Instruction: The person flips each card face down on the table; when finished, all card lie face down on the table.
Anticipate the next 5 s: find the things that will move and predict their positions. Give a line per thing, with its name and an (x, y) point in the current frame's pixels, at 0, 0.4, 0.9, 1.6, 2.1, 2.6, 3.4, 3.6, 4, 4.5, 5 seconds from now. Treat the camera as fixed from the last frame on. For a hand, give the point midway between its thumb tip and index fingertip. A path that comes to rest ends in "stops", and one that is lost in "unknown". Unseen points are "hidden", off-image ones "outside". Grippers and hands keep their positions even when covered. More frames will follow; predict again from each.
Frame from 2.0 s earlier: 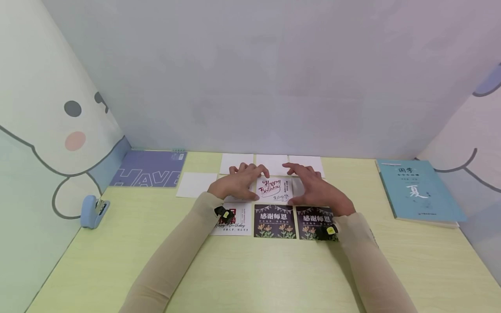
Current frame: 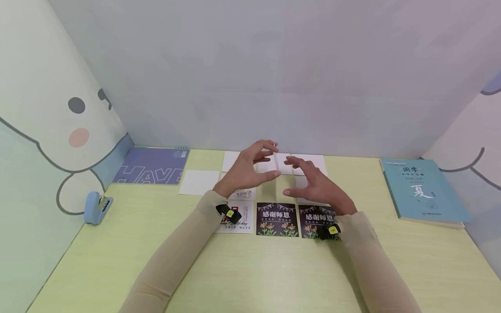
white card with cursive Happy Birthday: (276, 162) (277, 166) (274, 174) (274, 186) stops
left hand: (279, 163) (276, 162) (271, 171) (270, 183) (265, 178) (237, 181) (231, 185) stops
right hand: (287, 176) (284, 182) (289, 186) (291, 189) (290, 186) (279, 186) (259, 184) (255, 182) (250, 186) (250, 182) (249, 182)

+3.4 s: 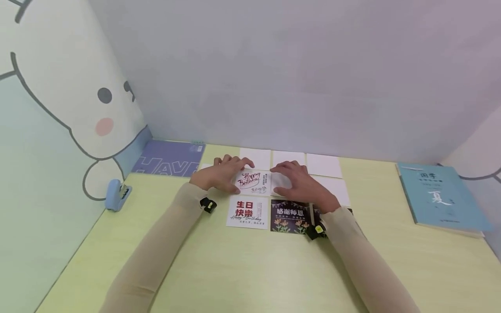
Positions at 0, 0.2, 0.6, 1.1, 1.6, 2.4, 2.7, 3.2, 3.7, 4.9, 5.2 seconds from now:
white card with cursive Happy Birthday: (252, 182) (252, 181) (251, 181) (251, 180) (251, 179) (254, 163) (259, 157) (253, 168) (252, 179) stops
left hand: (246, 181) (246, 182) (246, 181) (245, 181) (245, 181) (266, 165) (260, 159) (249, 171) (246, 179) (244, 212) (244, 212)
right hand: (273, 182) (270, 179) (265, 183) (264, 179) (264, 178) (272, 163) (265, 172) (266, 178) (265, 185) (265, 201) (263, 207)

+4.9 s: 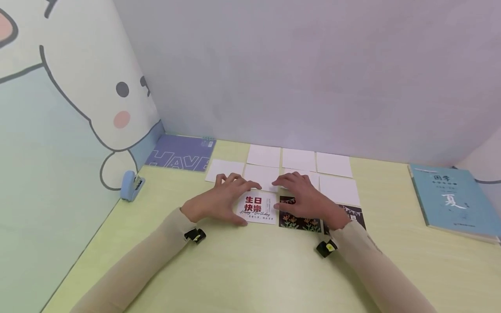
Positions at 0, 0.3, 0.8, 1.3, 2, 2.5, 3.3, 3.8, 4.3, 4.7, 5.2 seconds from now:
white card with bold red Chinese characters: (257, 207) (256, 206) (258, 200) (258, 199) (258, 189) (262, 190) (256, 210) stops
left hand: (254, 208) (253, 207) (252, 202) (257, 206) (259, 191) (255, 193) (249, 207) (247, 215) (269, 211) (297, 214) (296, 211)
right hand: (274, 197) (273, 203) (273, 207) (272, 204) (271, 201) (271, 201) (274, 204) (285, 194) (305, 202) (317, 208) (315, 213)

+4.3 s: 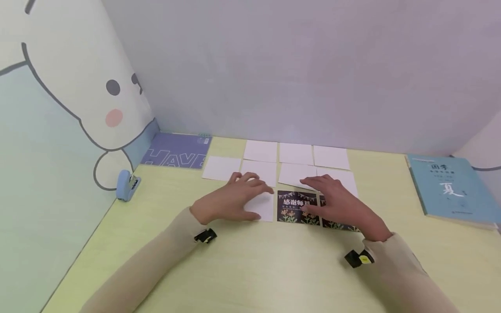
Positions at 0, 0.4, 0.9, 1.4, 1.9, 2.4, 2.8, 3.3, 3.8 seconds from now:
dark floral thank-you card: (297, 208) (298, 207) (300, 204) (299, 200) (295, 193) (307, 192) (301, 195) (297, 207) (297, 207)
left hand: (267, 207) (295, 209) (294, 206) (299, 202) (302, 198) (309, 192) (295, 199) (292, 209) (294, 208)
right hand: (303, 196) (316, 203) (313, 208) (313, 204) (315, 197) (311, 201) (314, 205) (314, 212) (315, 210)

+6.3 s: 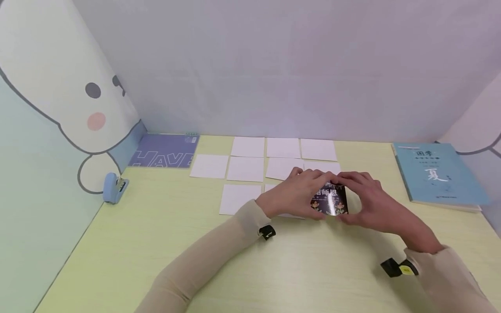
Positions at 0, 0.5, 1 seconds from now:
dark floral thank-you card: (329, 198) (323, 186) (332, 186)

